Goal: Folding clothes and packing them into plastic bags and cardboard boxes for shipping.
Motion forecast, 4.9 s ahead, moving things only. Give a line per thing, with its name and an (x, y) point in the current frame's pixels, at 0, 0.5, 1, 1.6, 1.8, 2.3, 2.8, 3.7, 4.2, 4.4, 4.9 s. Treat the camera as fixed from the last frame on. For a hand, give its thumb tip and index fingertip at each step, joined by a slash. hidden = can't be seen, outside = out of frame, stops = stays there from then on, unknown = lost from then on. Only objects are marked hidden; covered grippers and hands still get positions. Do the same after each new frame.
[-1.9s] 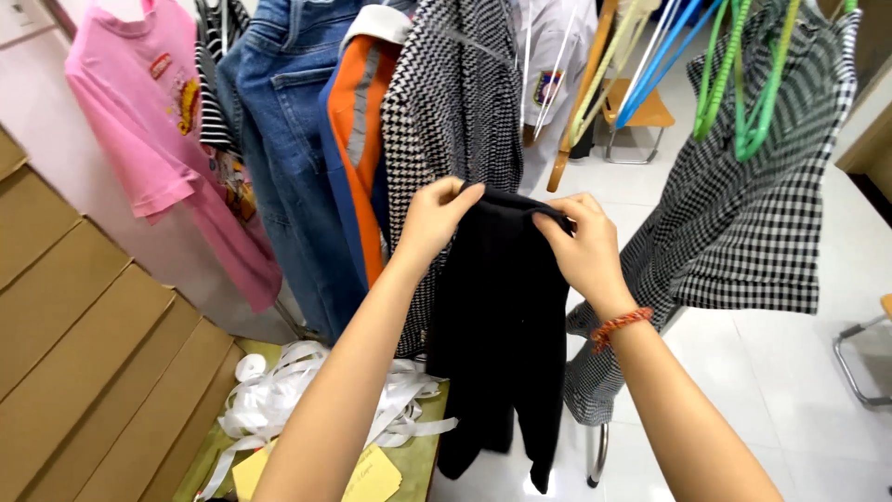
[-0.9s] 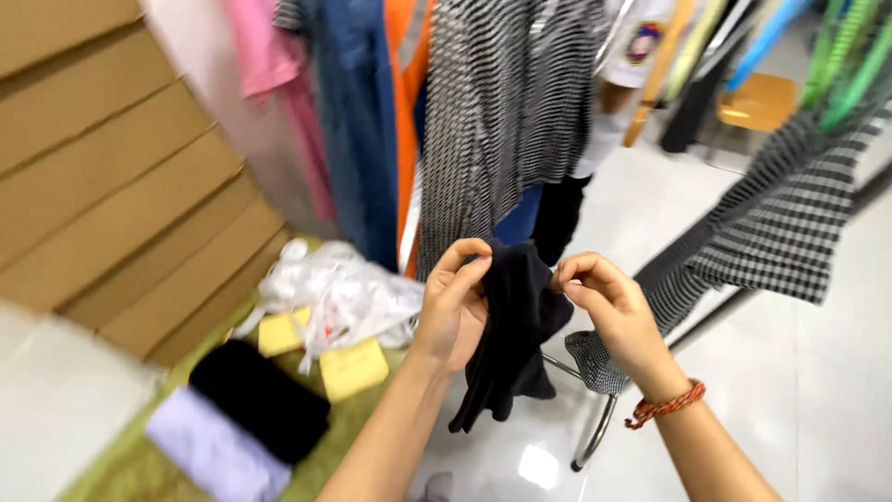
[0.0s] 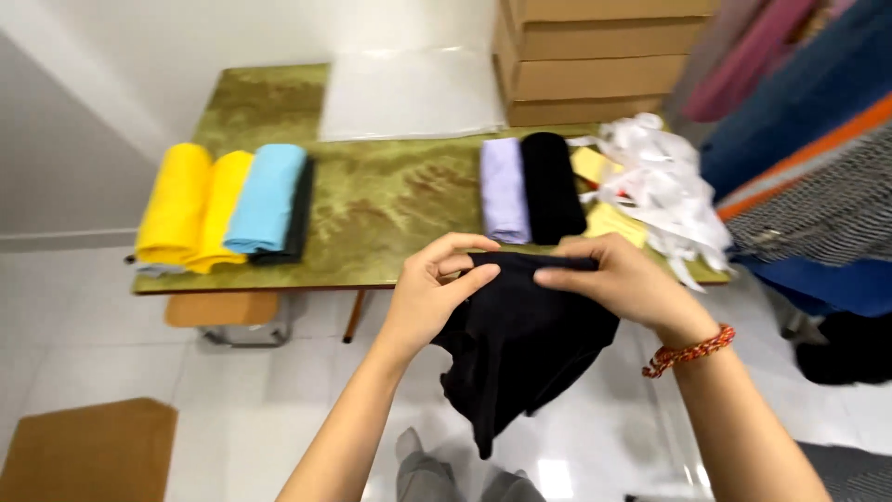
black long-sleeved shirt: (519, 332) (420, 265) (407, 225) (354, 313) (359, 308) (341, 319) (316, 321) (297, 292) (281, 277) (277, 274) (287, 291)
left hand: (493, 274)/(492, 246) (356, 341)/(372, 311) (338, 317)/(345, 318) (203, 274)/(200, 276) (207, 255)/(197, 272) (322, 241)/(334, 254) (304, 243)/(320, 254) (283, 215)/(297, 218) (274, 203)/(284, 198) (263, 195)/(275, 184) (276, 202)/(286, 183)
right hand: (537, 284)/(538, 286) (420, 146)/(425, 170) (396, 108)/(402, 129) (490, 211)/(489, 212) (493, 194)/(492, 208) (362, 269)/(357, 266) (344, 258)/(328, 239) (320, 225)/(301, 196) (302, 194)/(286, 194) (289, 203)/(274, 200) (301, 200)/(291, 158)

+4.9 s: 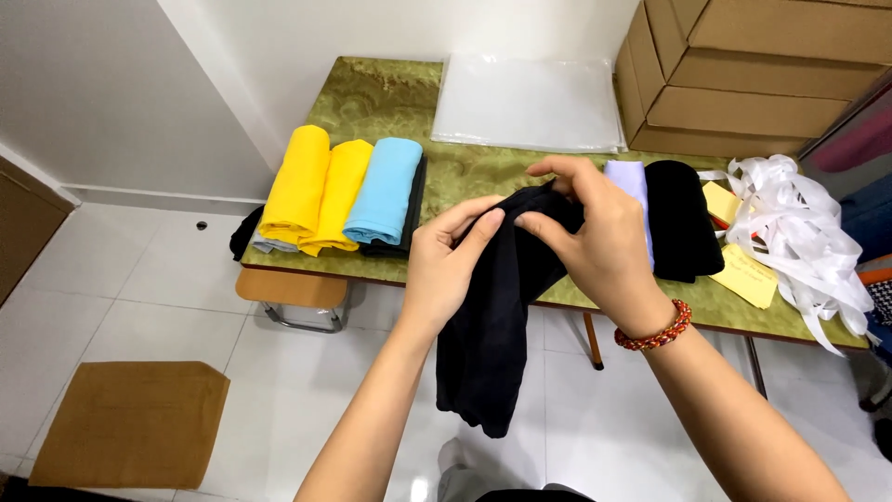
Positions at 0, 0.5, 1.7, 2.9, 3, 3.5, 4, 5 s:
black long-sleeved shirt: (495, 307) (500, 277) (583, 309) (688, 304) (691, 301) (643, 299) (549, 286) (539, 182)
left hand: (499, 212)/(504, 193) (479, 224)/(484, 199) (526, 291)/(506, 262) (515, 355)/(514, 346) (511, 355)/(510, 350) (356, 351)/(356, 341) (240, 354)/(252, 354) (225, 188)/(213, 202)
right hand: (523, 214)/(534, 170) (531, 198)/(527, 171) (590, 239)/(583, 212) (792, 192)/(804, 183) (805, 189)/(821, 179) (747, 214)/(741, 196) (678, 205)/(667, 191) (605, 28)/(611, 12)

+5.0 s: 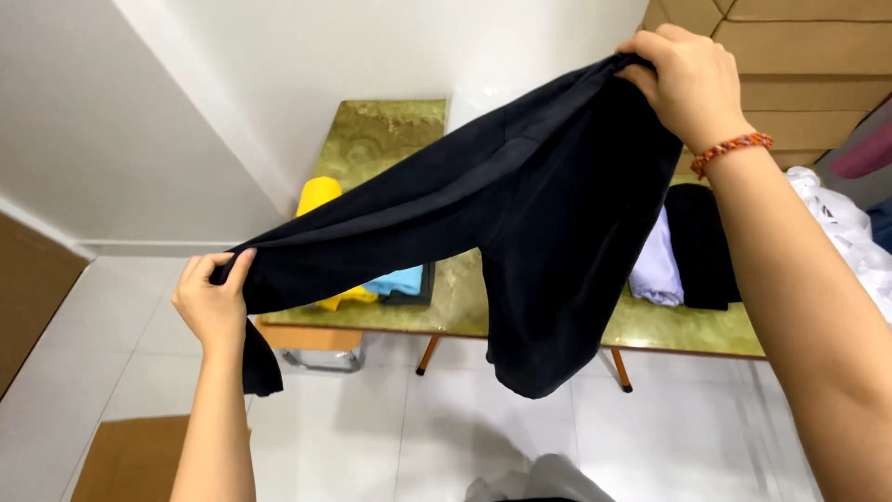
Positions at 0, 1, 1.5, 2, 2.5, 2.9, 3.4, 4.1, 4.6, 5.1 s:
black long-sleeved shirt: (564, 223) (518, 159) (520, 162) (514, 162) (515, 159) (509, 155) (518, 138) (540, 226) (554, 218) (541, 231)
left hand: (248, 251)/(237, 265) (362, 190)/(356, 203) (369, 184)/(360, 201) (358, 218)/(349, 227) (320, 247)/(317, 253) (283, 187)/(283, 191) (487, 112)/(491, 87) (645, 291)/(642, 277) (482, 205)/(477, 196) (481, 180)/(485, 175)
right hand: (619, 68)/(623, 52) (524, 112)/(530, 114) (479, 147)/(480, 142) (479, 153)/(474, 140) (477, 148)/(474, 137) (470, 153)/(473, 136) (527, 138)/(498, 155) (605, 260)/(583, 269) (627, 253)/(621, 235) (604, 321)/(594, 305)

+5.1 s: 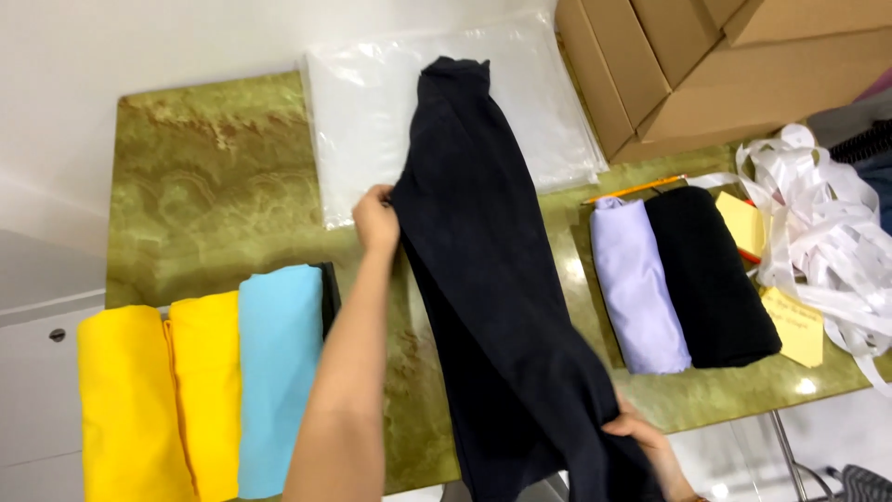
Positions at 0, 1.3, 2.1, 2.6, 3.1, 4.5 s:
black long-sleeved shirt: (495, 279) (495, 301) (488, 270) (472, 210) (473, 184) (481, 225)
left hand: (393, 199)/(397, 190) (478, 478)/(456, 459) (422, 216)/(410, 205) (426, 130)/(409, 134) (439, 101)/(430, 96) (433, 188)/(436, 176)
right hand: (609, 427)/(582, 377) (578, 466)/(612, 438) (551, 181)/(542, 180) (482, 96)/(496, 98) (484, 69)/(488, 70) (522, 173)/(515, 162)

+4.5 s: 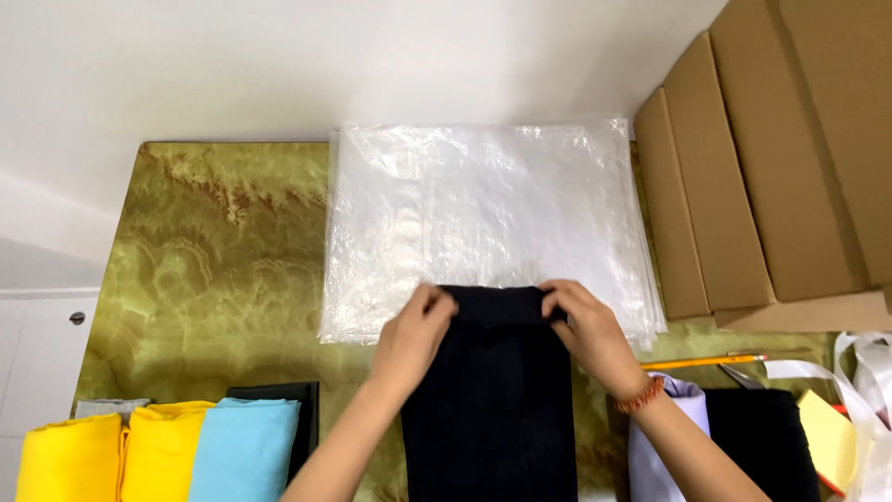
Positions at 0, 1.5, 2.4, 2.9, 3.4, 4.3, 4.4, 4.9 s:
black long-sleeved shirt: (491, 383) outside outside outside outside outside outside outside
left hand: (445, 320)/(450, 309) (439, 400)/(418, 341) outside/(426, 417) (408, 484)/(435, 471) outside/(433, 416) outside outside outside
right hand: (553, 322)/(547, 313) (523, 406)/(535, 344) (516, 491)/(526, 417) outside/(539, 476) outside/(522, 458) outside outside outside

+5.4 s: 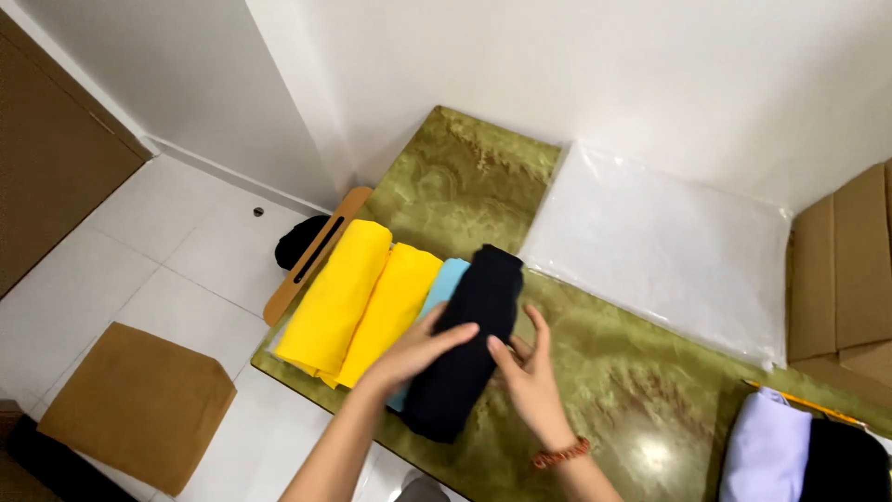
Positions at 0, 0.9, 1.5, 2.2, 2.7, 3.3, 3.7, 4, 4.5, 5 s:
black long-sleeved shirt: (467, 343) (392, 288) (444, 259) hidden hidden hidden hidden hidden hidden hidden
left hand: (476, 328)/(469, 306) (430, 296)/(430, 266) (565, 366)/(579, 349) outside outside outside unknown
right hand: (494, 341)/(522, 306) (420, 321)/(436, 291) (566, 388)/(562, 377) outside unknown

